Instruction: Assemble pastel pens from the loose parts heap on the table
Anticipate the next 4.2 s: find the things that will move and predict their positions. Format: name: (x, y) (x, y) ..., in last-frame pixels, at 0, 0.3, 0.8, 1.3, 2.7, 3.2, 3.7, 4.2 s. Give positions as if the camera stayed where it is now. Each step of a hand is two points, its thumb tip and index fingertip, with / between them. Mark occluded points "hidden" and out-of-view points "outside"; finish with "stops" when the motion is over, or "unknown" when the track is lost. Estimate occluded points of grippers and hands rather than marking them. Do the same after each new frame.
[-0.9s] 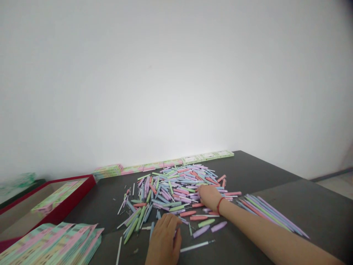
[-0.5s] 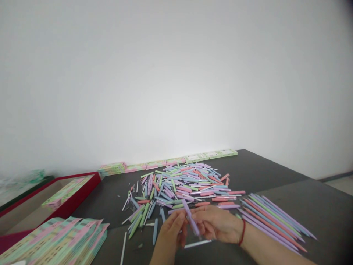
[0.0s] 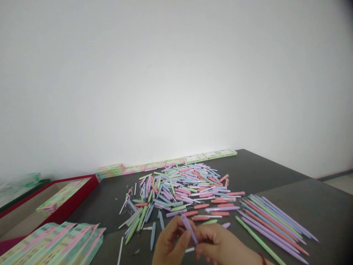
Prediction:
purple pen barrel: (190, 230) (201, 252) (207, 255) (168, 213) (189, 236) (185, 233) stops
right hand: (200, 253)/(196, 256) (199, 239)/(195, 242) (201, 241)/(202, 248) (207, 227)/(203, 231) (200, 236)/(195, 237) (200, 207)/(201, 212) (195, 221)/(192, 225) (194, 220)/(191, 223)

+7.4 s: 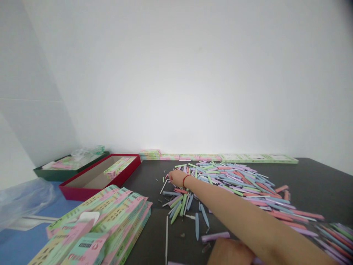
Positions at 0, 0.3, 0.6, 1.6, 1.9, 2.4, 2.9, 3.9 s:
purple pen barrel: hidden outside (247, 254) (239, 244) (242, 250) (240, 248) (240, 246) (246, 245)
thin purple pen plunger: hidden hidden outside outside (269, 250) (275, 251) (267, 246) (268, 243)
left hand: outside/(263, 258) outside (250, 260)/outside (246, 248)/(247, 261) (257, 259)/(262, 264) (256, 257)/(260, 263) (258, 255)/(261, 260) (256, 250)/(253, 252)
right hand: (165, 184)/(166, 180) (227, 207)/(227, 206) outside outside (278, 251)/(278, 254) (285, 254)/(273, 251) (280, 254)/(271, 253) (281, 243)/(278, 244)

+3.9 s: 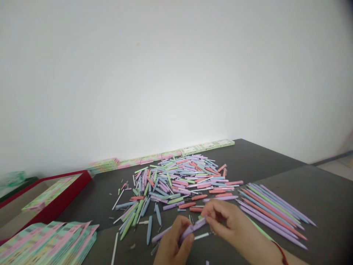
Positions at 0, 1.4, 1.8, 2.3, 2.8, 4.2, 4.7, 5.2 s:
purple pen barrel: (187, 233) (174, 222) (178, 223) (186, 230) (191, 235) hidden hidden hidden
white ink refill: (202, 236) (194, 240) (199, 215) (205, 222) (203, 226) (199, 231) (193, 227) (196, 225)
left hand: (193, 234)/(193, 235) (177, 219)/(182, 234) (182, 223)/(185, 227) (191, 234)/(194, 230) (194, 241)/(200, 230) unknown
right hand: (208, 220)/(205, 222) (213, 233)/(208, 234) (227, 217)/(224, 222) (227, 214)/(228, 222) (215, 216)/(215, 224) (207, 230)/(216, 236) (199, 227)/(203, 229) (206, 219)/(207, 222)

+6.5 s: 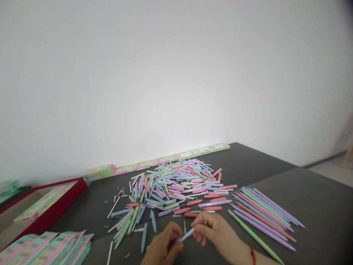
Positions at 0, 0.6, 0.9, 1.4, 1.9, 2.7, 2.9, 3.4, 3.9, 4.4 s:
purple pen barrel: (178, 242) (174, 238) (173, 236) (170, 233) (174, 238) (179, 246) (180, 247) hidden hidden hidden
white ink refill: (188, 235) (181, 227) (180, 227) (176, 224) (179, 231) hidden hidden hidden (182, 228) (184, 223)
purple pen tip section: (193, 230) (193, 230) (193, 230) (195, 221) (194, 227) (189, 243) (188, 246) (192, 234) (195, 217) (219, 202)
left hand: (180, 245)/(181, 242) (174, 232)/(174, 243) (173, 232)/(173, 243) (166, 229)/(168, 238) (168, 234)/(170, 241) (175, 252)/(180, 245) (175, 252)/(181, 247) (176, 245)/(178, 246) (173, 231)/(176, 240) (178, 230)/(180, 243)
right hand: (193, 226)/(193, 229) (196, 228)/(189, 217) (199, 232)/(195, 228) (199, 224)/(192, 222) (198, 227)/(193, 229) (194, 245)/(192, 246) (196, 247)/(193, 248) (198, 247)/(190, 234) (197, 212)/(196, 216) (216, 194)/(215, 198)

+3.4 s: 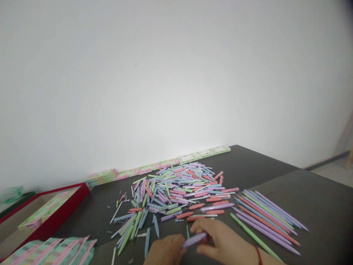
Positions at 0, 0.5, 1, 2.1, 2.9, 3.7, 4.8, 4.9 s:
white ink refill: hidden (185, 233) (187, 227) (183, 225) (186, 228) (183, 224) (179, 221) (180, 222)
purple pen tip section: (195, 239) (198, 221) (221, 206) (201, 238) (214, 208) (195, 237) hidden hidden
left hand: (180, 250)/(182, 251) (176, 236)/(179, 246) (181, 235)/(183, 249) (176, 231)/(180, 245) (179, 235)/(181, 248) (178, 231)/(180, 246) (174, 230)/(176, 243) (174, 230)/(176, 243)
right hand: (202, 252)/(194, 238) (200, 216)/(199, 220) (218, 198)/(217, 201) (200, 240)/(197, 243) (215, 204)/(211, 205) (197, 244)/(195, 239) (193, 226)/(189, 225) (193, 226)/(189, 224)

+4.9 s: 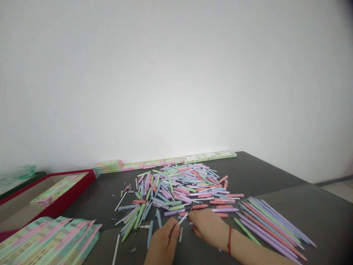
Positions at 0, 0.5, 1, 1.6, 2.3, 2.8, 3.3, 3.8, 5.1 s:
white ink refill: (183, 219) (183, 219) (184, 221) (184, 220) (184, 220) (188, 224) (190, 230) (189, 228) hidden
purple pen tip section: hidden hidden (197, 203) (198, 206) (209, 207) (200, 207) (195, 216) (198, 213) hidden
left hand: (178, 225)/(178, 239) (177, 225)/(177, 239) (178, 227)/(177, 240) (178, 228)/(178, 240) (182, 225)/(181, 238) (188, 230)/(186, 245) (187, 235)/(186, 250) (187, 234)/(185, 247) (156, 264)/(168, 235)
right hand: (196, 225)/(191, 222) (192, 222)/(188, 220) (194, 202)/(197, 212) (191, 205)/(194, 213) (204, 190)/(201, 200) (203, 192)/(197, 201) (197, 198)/(193, 211) (201, 197)/(196, 206) (192, 236)/(192, 240)

